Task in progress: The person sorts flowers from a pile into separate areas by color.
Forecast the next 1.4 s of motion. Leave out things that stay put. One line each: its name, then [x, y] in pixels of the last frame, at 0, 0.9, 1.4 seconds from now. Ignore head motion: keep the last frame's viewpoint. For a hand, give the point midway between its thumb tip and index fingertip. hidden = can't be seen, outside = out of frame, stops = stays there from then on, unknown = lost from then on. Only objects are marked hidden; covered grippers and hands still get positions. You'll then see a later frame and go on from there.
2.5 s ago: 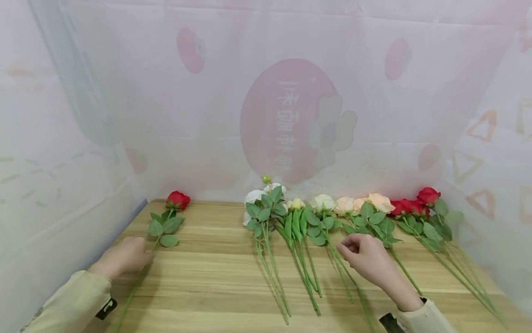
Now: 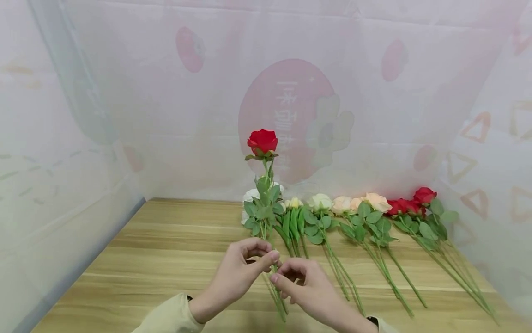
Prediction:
red rose with leafy stem: [267, 225] [322, 231] [403, 224]
left hand: [271, 253] [227, 252] [210, 248]
right hand: [265, 278] [337, 269] [408, 254]

